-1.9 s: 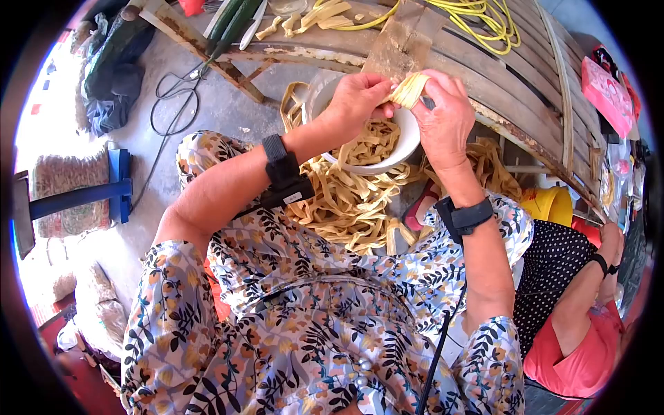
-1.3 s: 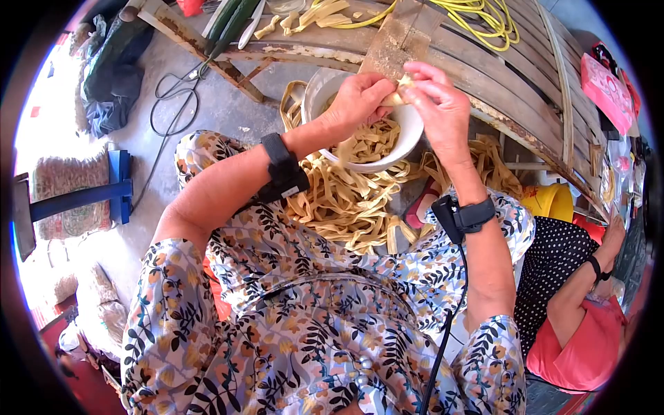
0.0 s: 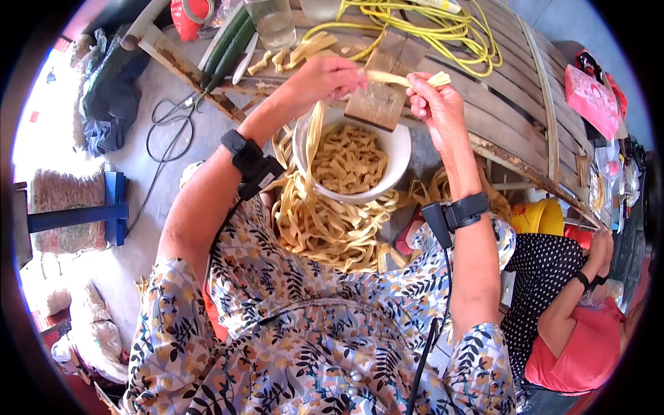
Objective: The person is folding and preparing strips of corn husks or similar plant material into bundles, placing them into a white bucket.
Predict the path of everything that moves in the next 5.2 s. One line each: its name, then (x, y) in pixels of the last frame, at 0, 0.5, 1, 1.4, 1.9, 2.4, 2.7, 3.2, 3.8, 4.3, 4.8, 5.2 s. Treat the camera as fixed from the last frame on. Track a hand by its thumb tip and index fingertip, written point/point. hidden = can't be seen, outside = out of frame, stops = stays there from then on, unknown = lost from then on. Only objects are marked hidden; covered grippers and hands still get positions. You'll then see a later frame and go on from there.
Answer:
long pale yellow strip: (382, 77) (394, 49) (357, 67) (357, 118) (388, 144) (376, 109) (377, 115) (378, 129) (384, 132) (392, 117) (381, 121) (393, 121)
left hand: (364, 75)/(364, 90) (379, 48)/(377, 56) (361, 56)/(374, 72) (363, 112)/(370, 108) (388, 148)/(387, 140) (368, 83)/(378, 90) (365, 112)/(365, 129) (360, 133)/(354, 132) (376, 134)/(382, 157) (377, 108)/(386, 115) (380, 121)/(380, 135) (380, 123)/(379, 141)
right hand: (415, 78)/(411, 76) (423, 55)/(421, 55) (419, 81)/(408, 81) (397, 134)/(394, 122) (398, 133)/(393, 138) (376, 178)/(356, 163) (383, 139)/(373, 131) (406, 126)/(400, 134) (383, 137)/(370, 123) (386, 124)/(395, 111) (388, 127)/(386, 119) (428, 109)/(425, 103)

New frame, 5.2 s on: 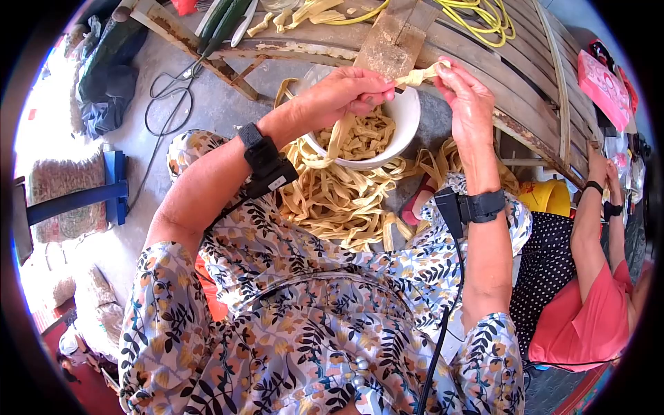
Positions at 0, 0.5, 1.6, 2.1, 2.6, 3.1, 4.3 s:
long pale yellow strip: (405, 80) (393, 86) (404, 8) (400, 14) (353, 42) (416, 117) (398, 85)
left hand: (390, 81)/(389, 99) (381, 82)/(372, 99) (388, 4)/(383, 10) (383, 13)/(378, 15) (356, 37)/(373, 45) (397, 120)/(416, 107) (386, 74)/(392, 77)
right hand: (442, 69)/(439, 63) (412, 80)/(407, 76) (440, 15)/(435, 19) (426, 20)/(424, 29) (402, 93)/(397, 91) (401, 96)/(396, 108) (391, 85)/(392, 91)

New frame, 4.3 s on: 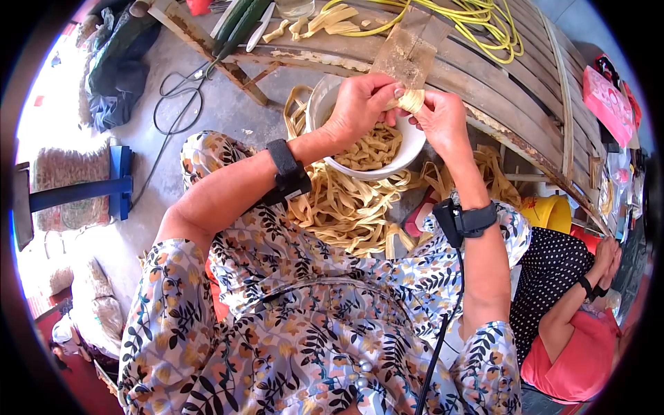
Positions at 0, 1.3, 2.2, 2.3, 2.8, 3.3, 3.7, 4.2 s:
long pale yellow strip: (409, 100) (416, 104) (406, 106) (402, 108) (405, 86) (412, 42) (413, 26) (370, 38)
left hand: (398, 89)/(404, 92) (399, 103)/(397, 120) (387, 106)/(385, 121) (385, 110)/(386, 122) (386, 87)/(385, 103) (389, 36)/(387, 47) (392, 21)/(392, 27) (374, 26)/(383, 43)
right hand: (402, 100)/(402, 105) (433, 91)/(425, 94) (428, 99)/(424, 103) (422, 99)/(419, 104) (429, 84)/(424, 80) (449, 45)/(445, 50) (445, 34)/(442, 39) (426, 68)/(423, 69)

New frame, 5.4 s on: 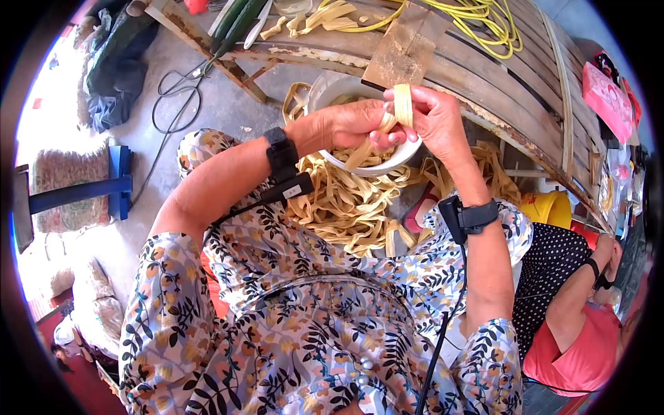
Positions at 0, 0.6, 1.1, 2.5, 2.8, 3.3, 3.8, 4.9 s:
long pale yellow strip: (399, 107) (408, 96) (423, 87) (365, 47) (364, 33) (366, 82) (380, 100) (383, 66)
left hand: (398, 112)/(412, 136) (404, 85)/(403, 91) (414, 78)/(417, 94) (363, 31)/(379, 25) (356, 20)/(371, 21) (366, 61)/(382, 67) (380, 112)/(381, 120) (377, 65)/(378, 62)
right hand: (394, 103)/(389, 97) (402, 93)/(399, 101) (452, 78)/(449, 73) (376, 103)/(391, 59) (395, 77)/(398, 69) (376, 110)/(364, 95) (385, 90)/(380, 80) (388, 72)/(387, 68)

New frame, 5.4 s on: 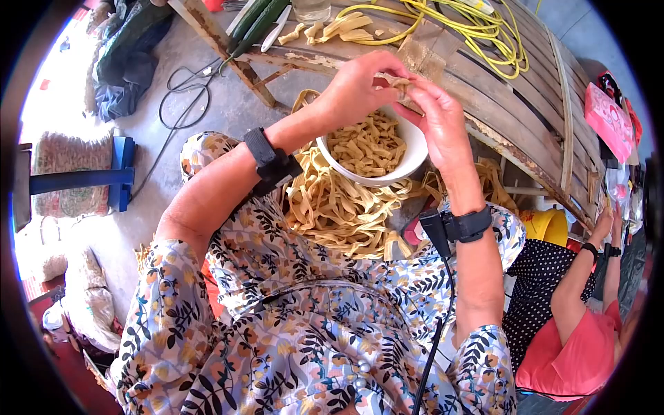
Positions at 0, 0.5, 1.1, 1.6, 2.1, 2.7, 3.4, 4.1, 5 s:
long pale yellow strip: (398, 84) (408, 116) (404, 95) (390, 89) (385, 97) (384, 94) (374, 83) (377, 96) (402, 96)
left hand: (396, 90)/(403, 73) (394, 117)/(399, 108) (392, 81)/(368, 94) (375, 67)/(352, 81) (385, 91)/(376, 100) (388, 90)/(394, 102) (393, 97)/(386, 107) (379, 96)/(382, 98) (383, 80)/(390, 88)
right hand: (415, 88)/(404, 78) (415, 91)/(397, 104) (404, 102)/(401, 105) (401, 108)/(397, 119) (399, 118)/(396, 126) (395, 118)/(399, 119) (395, 120)/(400, 123) (394, 122)/(392, 127) (431, 95)/(414, 97)

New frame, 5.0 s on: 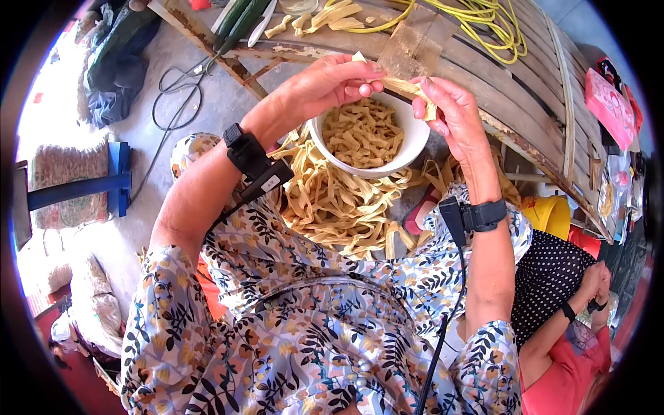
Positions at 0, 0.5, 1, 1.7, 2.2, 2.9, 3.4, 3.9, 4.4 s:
long pale yellow strip: (396, 84) (408, 79) (429, 36) (428, 20) (389, 60) (384, 124) (382, 113) (385, 120) (389, 117)
left hand: (375, 68)/(383, 76) (390, 74)/(400, 72) (412, 27)/(416, 27) (414, 16)/(417, 12) (384, 31)/(396, 58) (378, 122)/(386, 122) (380, 119)/(386, 115) (380, 124)/(386, 109) (388, 119)/(387, 119)
right hand: (428, 82)/(409, 85) (442, 74)/(426, 78) (454, 43)/(443, 47) (451, 27)/(442, 27) (439, 77)/(429, 82) (400, 122)/(394, 123) (397, 119)/(392, 114) (389, 118)/(386, 127) (396, 105)/(387, 119)

